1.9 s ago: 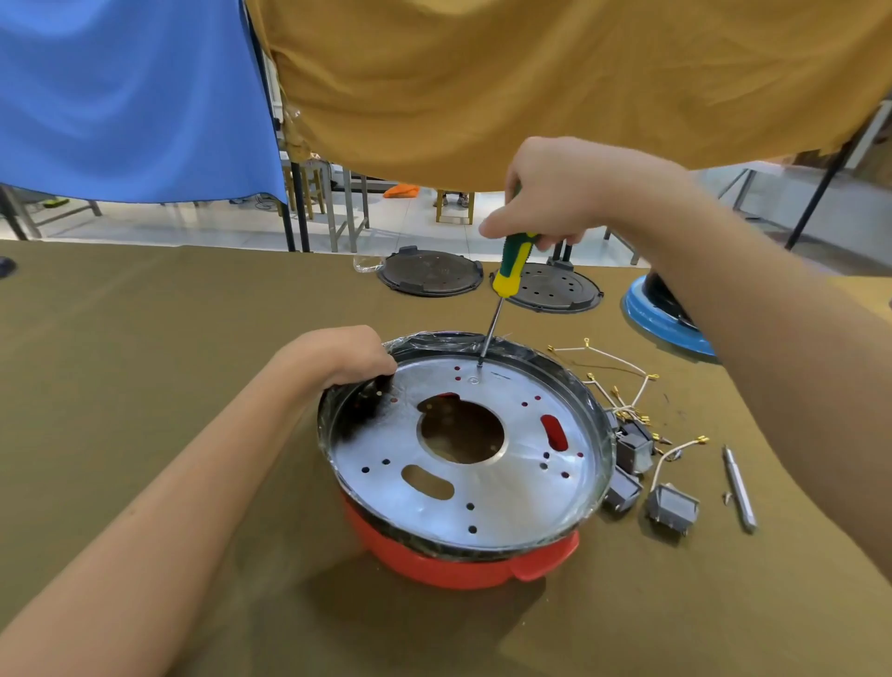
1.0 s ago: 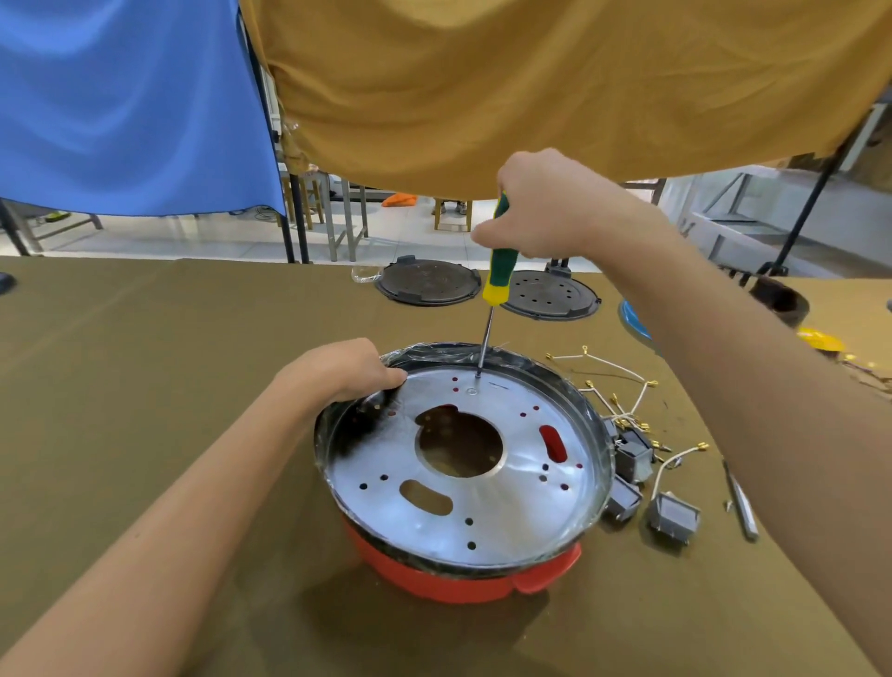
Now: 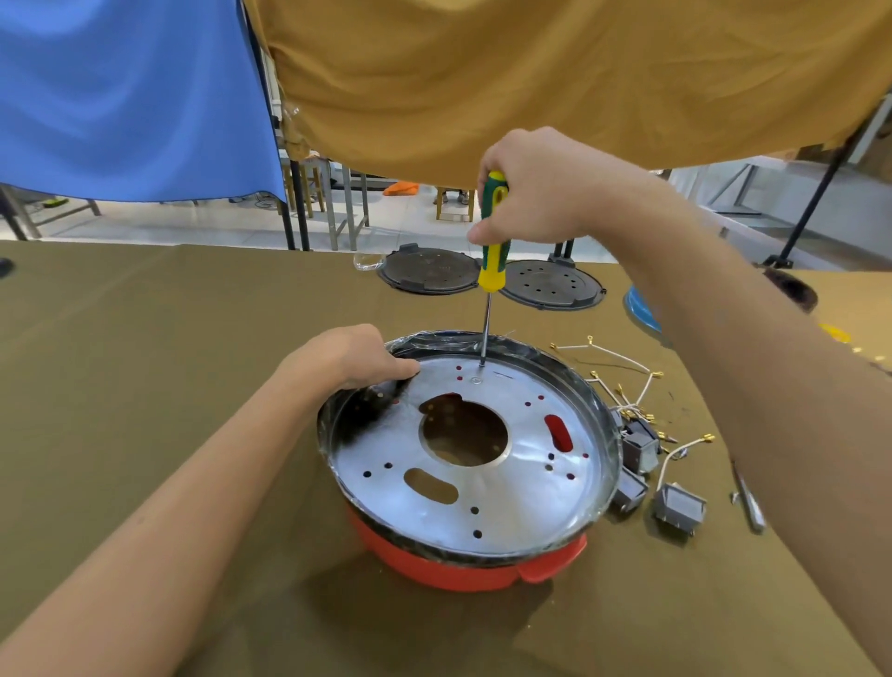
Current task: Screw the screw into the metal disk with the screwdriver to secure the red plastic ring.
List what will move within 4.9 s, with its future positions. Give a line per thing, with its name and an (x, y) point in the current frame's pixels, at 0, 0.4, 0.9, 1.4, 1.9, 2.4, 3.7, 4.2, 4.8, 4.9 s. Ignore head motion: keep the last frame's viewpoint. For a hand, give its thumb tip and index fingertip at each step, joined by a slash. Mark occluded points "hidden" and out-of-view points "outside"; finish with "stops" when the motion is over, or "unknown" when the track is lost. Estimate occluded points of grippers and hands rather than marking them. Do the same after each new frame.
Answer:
green and yellow screwdriver: (492, 272) (490, 268) (500, 268) (502, 268) (499, 267) (496, 266) (599, 373) (601, 380) (609, 371) (613, 370)
left hand: (417, 362)/(366, 375) (418, 361)/(370, 377) (418, 362)/(365, 372) (419, 361)/(367, 376) (417, 360)/(365, 372) (419, 360)/(368, 382) (354, 391)/(349, 413) (340, 408)/(337, 415) (346, 415)/(344, 419) (354, 417)/(351, 421)
right hand: (471, 231)/(495, 209) (462, 224)/(473, 200) (477, 216)/(489, 197) (478, 210)/(494, 195) (478, 206)/(492, 187) (473, 198)/(503, 185) (594, 389)/(585, 368) (570, 406)/(579, 398) (581, 397)/(593, 392) (584, 394)/(595, 391)

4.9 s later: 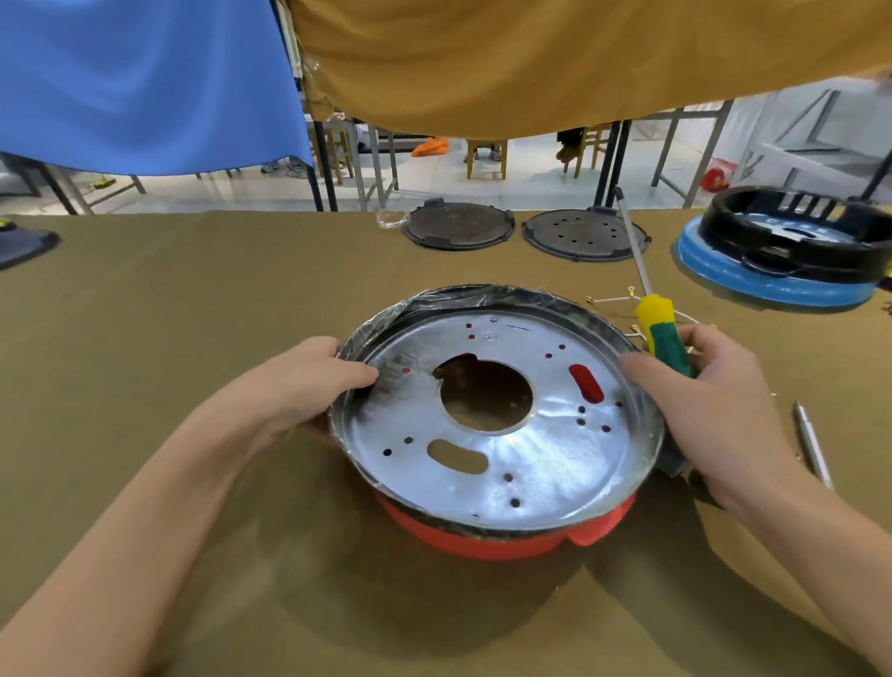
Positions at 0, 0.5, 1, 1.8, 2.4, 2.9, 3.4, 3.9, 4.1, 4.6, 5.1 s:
green and yellow screwdriver: (658, 318) (698, 286) (723, 277) (724, 276) (721, 278) (697, 279) (768, 321) (743, 337) (743, 330) (617, 240) (588, 245)
metal disk with red plastic ring: (493, 415) (500, 378) (498, 346) (470, 346) (467, 346) (464, 348) (438, 375) (446, 383) (449, 385) (461, 382) (461, 382)
small silver screw: hidden hidden hidden hidden hidden hidden hidden hidden hidden (562, 310) (538, 301)
left hand: (375, 375)/(372, 379) (376, 330)/(384, 315) (371, 317)/(384, 275) (336, 341)/(379, 313) (330, 351)/(377, 317) (338, 351)/(379, 319) (345, 361)/(369, 354) (357, 387)/(363, 374) (354, 373)/(369, 358) (464, 309)/(464, 272) (541, 306)/(541, 282)
right hand: (622, 347)/(636, 342) (651, 308)/(667, 311) (661, 308)/(684, 309) (653, 320)/(681, 307) (645, 333)/(671, 312) (646, 312)/(647, 309) (730, 373)/(745, 362) (711, 395)/(734, 375) (720, 385)/(734, 366) (567, 311)/(589, 279) (542, 311)/(571, 271)

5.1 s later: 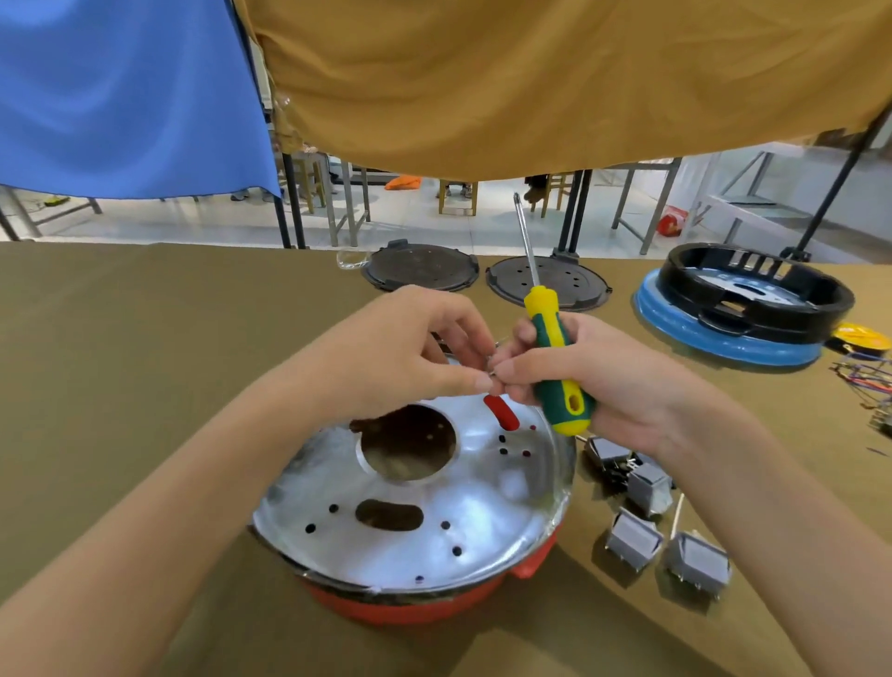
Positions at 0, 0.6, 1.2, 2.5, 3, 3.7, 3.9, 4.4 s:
green and yellow screwdriver: (545, 315) (562, 309) (569, 344) (556, 355) (543, 362) (550, 291) (560, 264) (565, 276)
small silver screw: (492, 373) (456, 320) (418, 309) (410, 350) (406, 370) (468, 411) (513, 404) (541, 406)
left hand: (496, 379)/(496, 352) (459, 330)/(464, 326) (421, 324)/(423, 313) (417, 359)/(417, 357) (411, 374)/(409, 371) (477, 420)/(467, 421) (528, 410)/(505, 411) (547, 411)/(532, 410)
right hand: (497, 384)/(527, 342) (521, 303)/(544, 342) (545, 368)/(559, 369) (560, 372)/(530, 357) (538, 364)/(495, 325) (537, 266)/(570, 178) (556, 203)/(594, 109) (552, 220)/(578, 124)

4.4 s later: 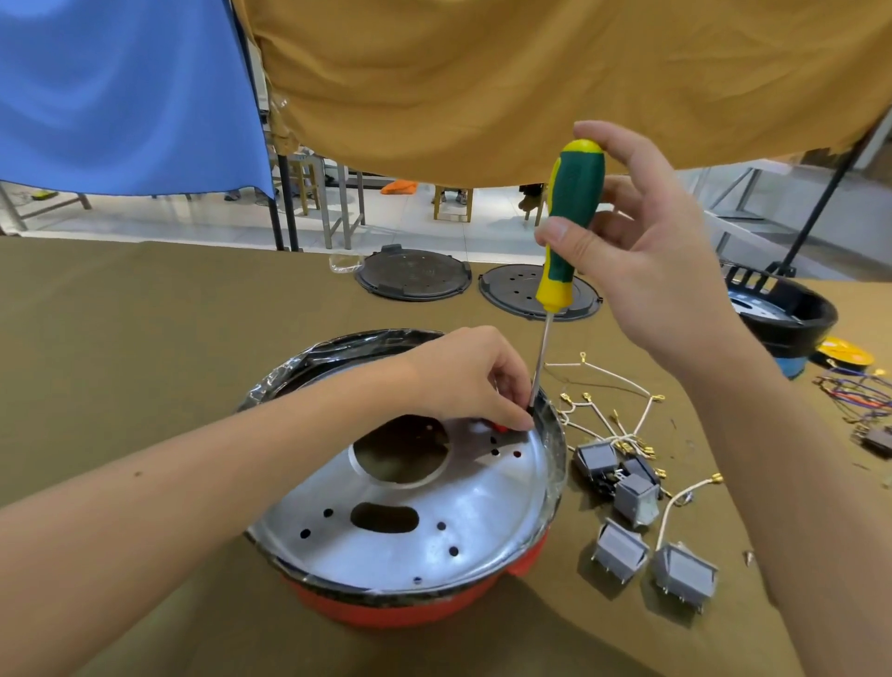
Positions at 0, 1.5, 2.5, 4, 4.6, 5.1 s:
green and yellow screwdriver: (556, 286) (542, 299) (581, 309) (574, 321) (556, 314) (552, 311)
metal disk with red plastic ring: (401, 468) (400, 471) (400, 460) (348, 392) (336, 363) (338, 356)
small silver screw: (530, 415) (519, 437) (525, 439) (470, 394) (450, 367) (447, 365)
left hand: (536, 420)/(521, 419) (471, 485)/(501, 425) (306, 399)/(307, 412) (247, 330)/(242, 330) (232, 306)/(230, 306) (235, 299)/(237, 297)
right hand: (544, 230)/(571, 138) (515, 253)/(523, 160) (587, 212)/(553, 187) (593, 286)/(611, 260) (573, 270)/(599, 278) (575, 253)/(604, 282)

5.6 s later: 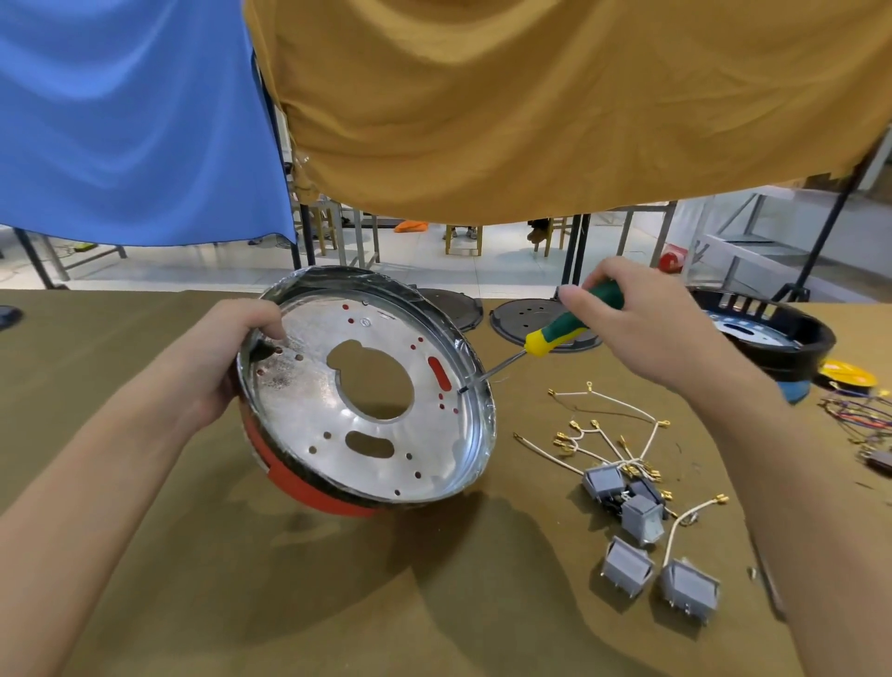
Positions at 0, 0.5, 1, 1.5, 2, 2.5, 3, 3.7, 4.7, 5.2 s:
green and yellow screwdriver: (545, 339) (537, 332) (552, 344) (556, 353) (552, 353) (552, 348) (553, 348) (549, 338) (536, 366) (556, 397)
metal disk with red plastic ring: (365, 389) (368, 388) (373, 384) (376, 384) (376, 383) (377, 384) (377, 382) (373, 383) (415, 452) (408, 479)
left hand: (288, 343)/(286, 333) (292, 338)/(288, 339) (302, 327)/(299, 316) (304, 326)/(299, 316) (303, 330)/(298, 318) (304, 330)/(297, 318) (303, 333)/(300, 321) (300, 332)/(302, 328) (324, 394)/(319, 411) (298, 436)/(305, 449)
right hand: (561, 291)/(578, 300) (557, 291)/(565, 279) (571, 320)/(586, 310) (568, 319)/(589, 328) (564, 323)/(587, 333) (565, 308)/(587, 324) (567, 305)/(591, 319) (568, 301)/(582, 299) (563, 334)/(571, 339) (580, 427)/(584, 427)

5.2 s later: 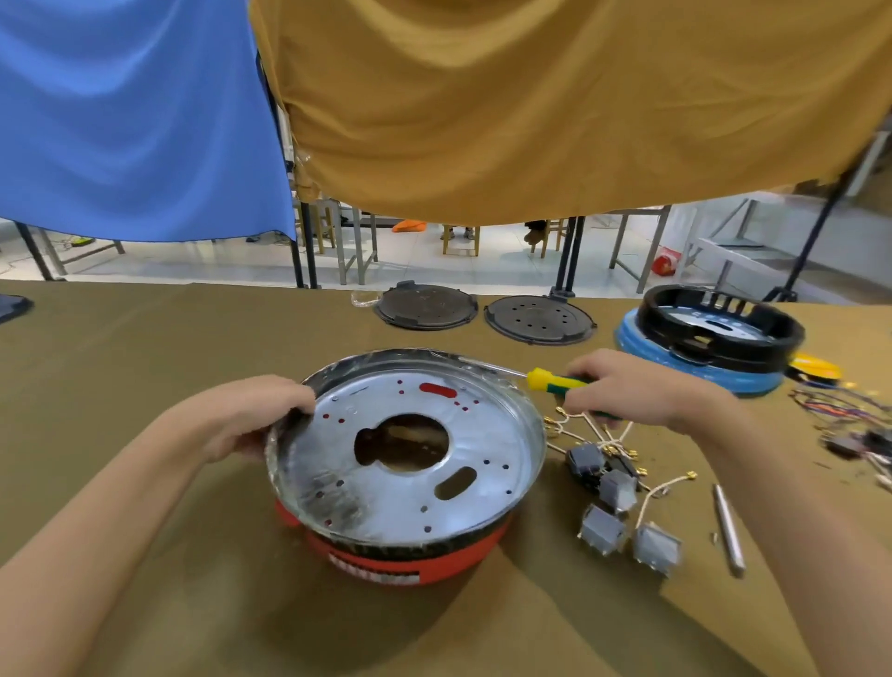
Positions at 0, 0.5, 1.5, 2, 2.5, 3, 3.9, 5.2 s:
green and yellow screwdriver: (544, 381) (668, 438) (639, 421) (550, 351) (531, 377) (534, 433) (545, 390) (502, 334)
small silver screw: hidden hidden hidden hidden (460, 445) (380, 384) (408, 388) (468, 469)
left hand: (305, 415)/(312, 427) (311, 416)/(317, 438) (320, 445)/(323, 449) (429, 439)/(421, 418) (456, 451)/(458, 449) (373, 394)/(386, 390) (402, 387)/(408, 395) (464, 473)/(449, 462)
right hand: (565, 408)/(569, 409) (690, 501)/(688, 477) (644, 488)/(643, 466) (494, 425)/(526, 401) (477, 441)/(506, 434) (529, 452)/(512, 426) (564, 403)/(546, 372) (494, 267)/(495, 245)

